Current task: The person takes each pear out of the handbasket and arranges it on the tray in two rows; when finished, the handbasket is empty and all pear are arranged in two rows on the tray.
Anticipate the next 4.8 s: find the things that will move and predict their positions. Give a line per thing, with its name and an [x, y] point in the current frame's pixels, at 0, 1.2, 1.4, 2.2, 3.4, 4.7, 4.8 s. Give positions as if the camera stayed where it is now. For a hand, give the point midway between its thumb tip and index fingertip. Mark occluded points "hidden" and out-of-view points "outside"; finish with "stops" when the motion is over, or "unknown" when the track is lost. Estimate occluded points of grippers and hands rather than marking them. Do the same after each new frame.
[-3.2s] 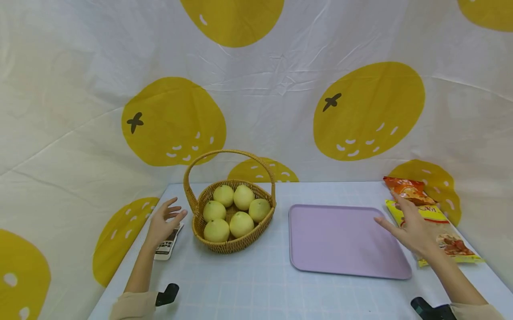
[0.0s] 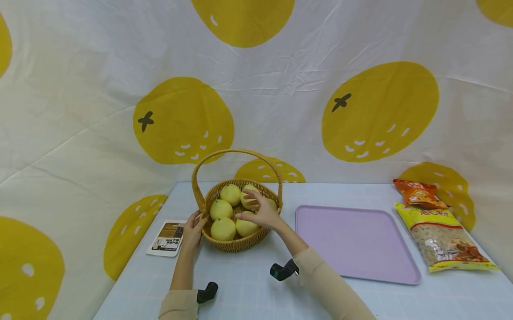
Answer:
pale yellow pear: [247, 226] [246, 226] [246, 225] [245, 224] [282, 225] [319, 214] [325, 213]
right hand: [238, 204] [237, 225] [237, 225] [238, 224] [277, 222] [316, 209] [322, 208]

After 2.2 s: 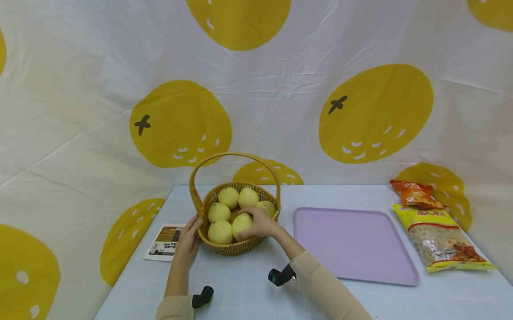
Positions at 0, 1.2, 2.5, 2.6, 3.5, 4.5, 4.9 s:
pale yellow pear: [243, 227] [281, 227] [317, 215] [323, 214] [369, 215] [377, 214] [375, 215]
right hand: [236, 227] [275, 224] [314, 210] [320, 209] [370, 207] [376, 207] [374, 208]

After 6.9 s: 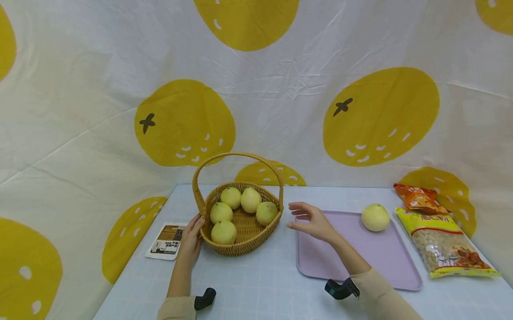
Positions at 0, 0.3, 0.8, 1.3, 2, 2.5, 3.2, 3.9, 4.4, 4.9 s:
pale yellow pear: [267, 213] [267, 213] [266, 213] [260, 218] [249, 226] [248, 219] [264, 216] [302, 213] [332, 213] [342, 214]
right hand: [289, 216] [272, 219] [257, 213] [256, 216] [245, 227] [245, 218] [264, 215] [303, 213] [334, 212] [345, 214]

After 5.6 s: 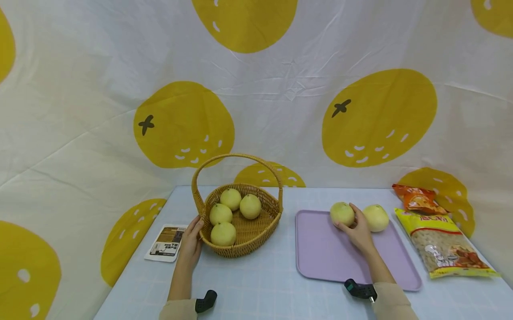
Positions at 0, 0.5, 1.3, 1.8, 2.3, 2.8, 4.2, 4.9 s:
right hand: [346, 215] [346, 215] [340, 203] [303, 211] [275, 221] [252, 223] [218, 235] [220, 234]

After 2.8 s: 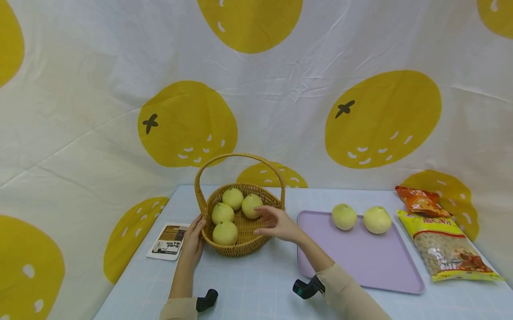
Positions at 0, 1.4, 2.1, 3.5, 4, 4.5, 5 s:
pale yellow pear: [225, 234] [226, 234] [229, 232] [267, 219] [305, 212] [309, 217] [309, 215]
right hand: [254, 223] [220, 234] [222, 233] [264, 216] [302, 207] [308, 211] [308, 210]

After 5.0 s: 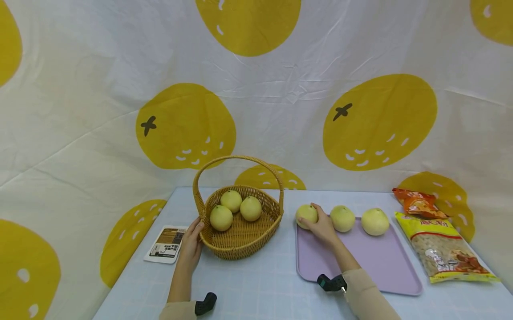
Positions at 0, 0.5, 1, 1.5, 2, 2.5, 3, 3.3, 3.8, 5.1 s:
right hand: [307, 212] [308, 216] [308, 217] [311, 220] [298, 219] [264, 224] [254, 224] [252, 221] [251, 208] [247, 206]

